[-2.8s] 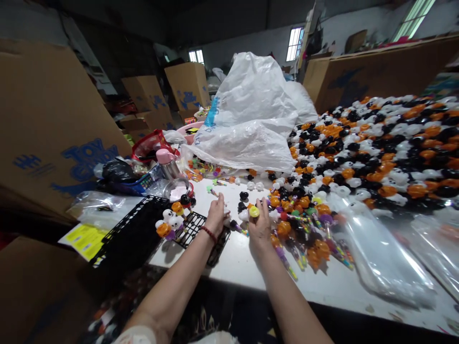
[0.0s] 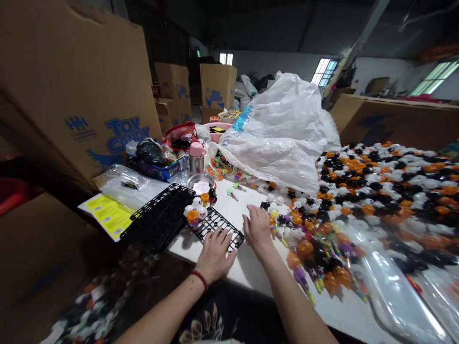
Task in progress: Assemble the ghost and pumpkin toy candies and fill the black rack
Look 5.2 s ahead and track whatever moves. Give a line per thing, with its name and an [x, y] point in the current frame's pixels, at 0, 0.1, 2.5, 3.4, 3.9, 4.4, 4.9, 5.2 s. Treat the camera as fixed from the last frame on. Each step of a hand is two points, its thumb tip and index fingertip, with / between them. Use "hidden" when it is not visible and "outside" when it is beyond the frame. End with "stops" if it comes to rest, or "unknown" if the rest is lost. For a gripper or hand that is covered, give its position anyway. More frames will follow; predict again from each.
black plastic rack: [217, 227] [216, 228] [231, 241] stops
green-collared candy stick: [231, 193] [231, 193] [267, 275] [272, 283] [272, 283] [273, 283] [279, 287] [282, 287]
black toy head: hidden hidden [249, 257] [259, 275] [260, 276] [262, 278] stops
left hand: [233, 251]/[235, 235] [233, 253]/[234, 238] [252, 263]/[250, 252] [258, 280]/[254, 271] unknown
right hand: [245, 215]/[244, 206] [231, 203]/[230, 193] [264, 286]/[262, 268] [279, 292]/[271, 278] unknown

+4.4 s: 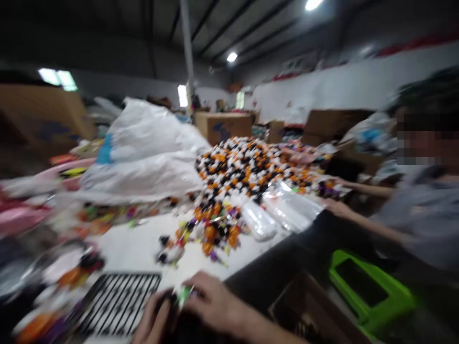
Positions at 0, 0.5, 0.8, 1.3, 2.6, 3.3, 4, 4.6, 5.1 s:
green-collared candy stick: [184, 294] [190, 291] [192, 288] [187, 303] [186, 302] [188, 296] [186, 301] [179, 299] [182, 301]
right hand: [184, 306]/[178, 295] [193, 297]/[189, 287] [195, 294]/[192, 285] [191, 303]/[184, 298] [191, 300]/[189, 295] [193, 300]/[191, 290] [189, 300]/[191, 310] [181, 302]/[177, 312] [185, 303]/[185, 316]

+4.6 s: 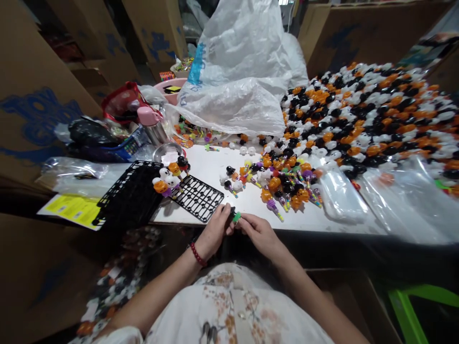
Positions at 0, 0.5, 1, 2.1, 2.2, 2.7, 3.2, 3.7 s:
green-collared candy stick: [237, 218] [238, 220] [242, 221] [242, 208] [243, 205] [242, 207] [241, 208] [239, 211]
black toy head: [232, 213] [232, 215] [236, 218] [236, 205] [237, 201] [234, 203] [232, 204] [229, 207]
left hand: [231, 206]/[232, 216] [230, 207]/[231, 217] [233, 210]/[235, 220] [236, 198]/[237, 200] [236, 200]/[236, 200] unknown
right hand: [238, 221]/[233, 224] [241, 223]/[238, 230] [245, 222]/[241, 234] [241, 211]/[239, 199] [243, 210]/[239, 200] unknown

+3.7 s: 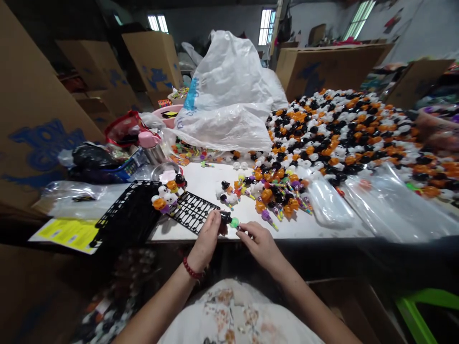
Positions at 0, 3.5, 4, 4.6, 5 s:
green-collared candy stick: [235, 223] [242, 231] [246, 232] [245, 237] [242, 243]
black toy head: [225, 220] hidden [234, 231] [236, 234] [236, 242]
left hand: [219, 214]/[226, 220] [226, 223]/[228, 220] [236, 235]/[236, 225] [240, 240]/[238, 230] [237, 236]/[239, 240]
right hand: [239, 233]/[235, 230] [239, 237]/[238, 232] [246, 237]/[243, 229] [246, 240]/[244, 239] [244, 244]/[243, 247]

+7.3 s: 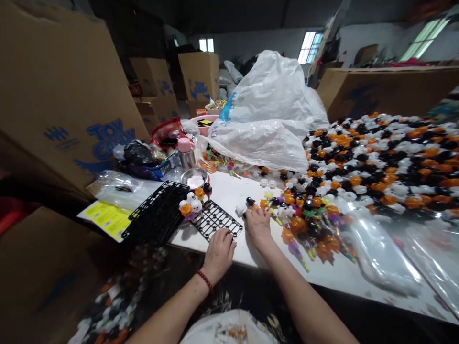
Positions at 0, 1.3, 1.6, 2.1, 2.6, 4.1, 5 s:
black plastic rack: [216, 222] [234, 250] [232, 251] [234, 252] [235, 250] [237, 249] [236, 252]
yellow-collared ghost candy stick: hidden [260, 219] [260, 219] [260, 219] [260, 219] [244, 216] [234, 209]
white ghost candy with dark collar: [241, 211] [236, 213] [229, 217] [227, 217] [229, 216] [228, 210] [228, 210]
left hand: [233, 242]/[235, 240] [216, 223]/[224, 210] [217, 224]/[224, 210] [221, 224]/[229, 210] stops
right hand: [249, 218]/[246, 215] [225, 223]/[226, 219] [225, 225]/[223, 221] [224, 226]/[221, 224] [225, 227]/[221, 222] [254, 220]/[249, 218] [234, 220]/[231, 219]

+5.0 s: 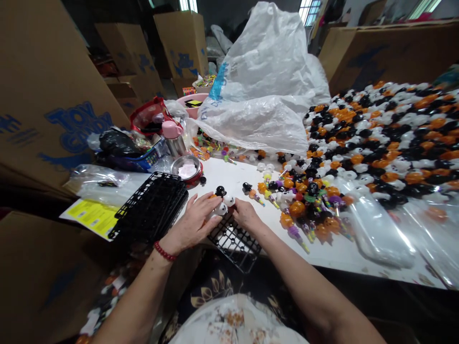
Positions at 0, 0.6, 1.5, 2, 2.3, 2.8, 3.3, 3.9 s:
black plastic rack: [235, 242] [240, 240] [246, 220] [245, 217] [241, 221] [242, 221] [247, 218] [246, 216]
black toy candy with orange collar: [247, 187] [248, 187] [237, 213] [237, 217] [240, 222] [242, 222] [239, 216] [233, 218]
left hand: [218, 218]/[223, 202] [220, 252]/[230, 234] [223, 241]/[227, 231] [222, 240]/[226, 234] [212, 240]/[216, 234] [217, 240]/[221, 236] [226, 234]/[231, 230] [224, 235]/[231, 231]
right hand: [232, 208]/[228, 208] [250, 200]/[249, 197] [230, 225]/[231, 222] [235, 226]/[234, 224] [254, 227]/[250, 227] [252, 231]/[250, 226] [234, 223]/[234, 222] [231, 225]/[229, 225]

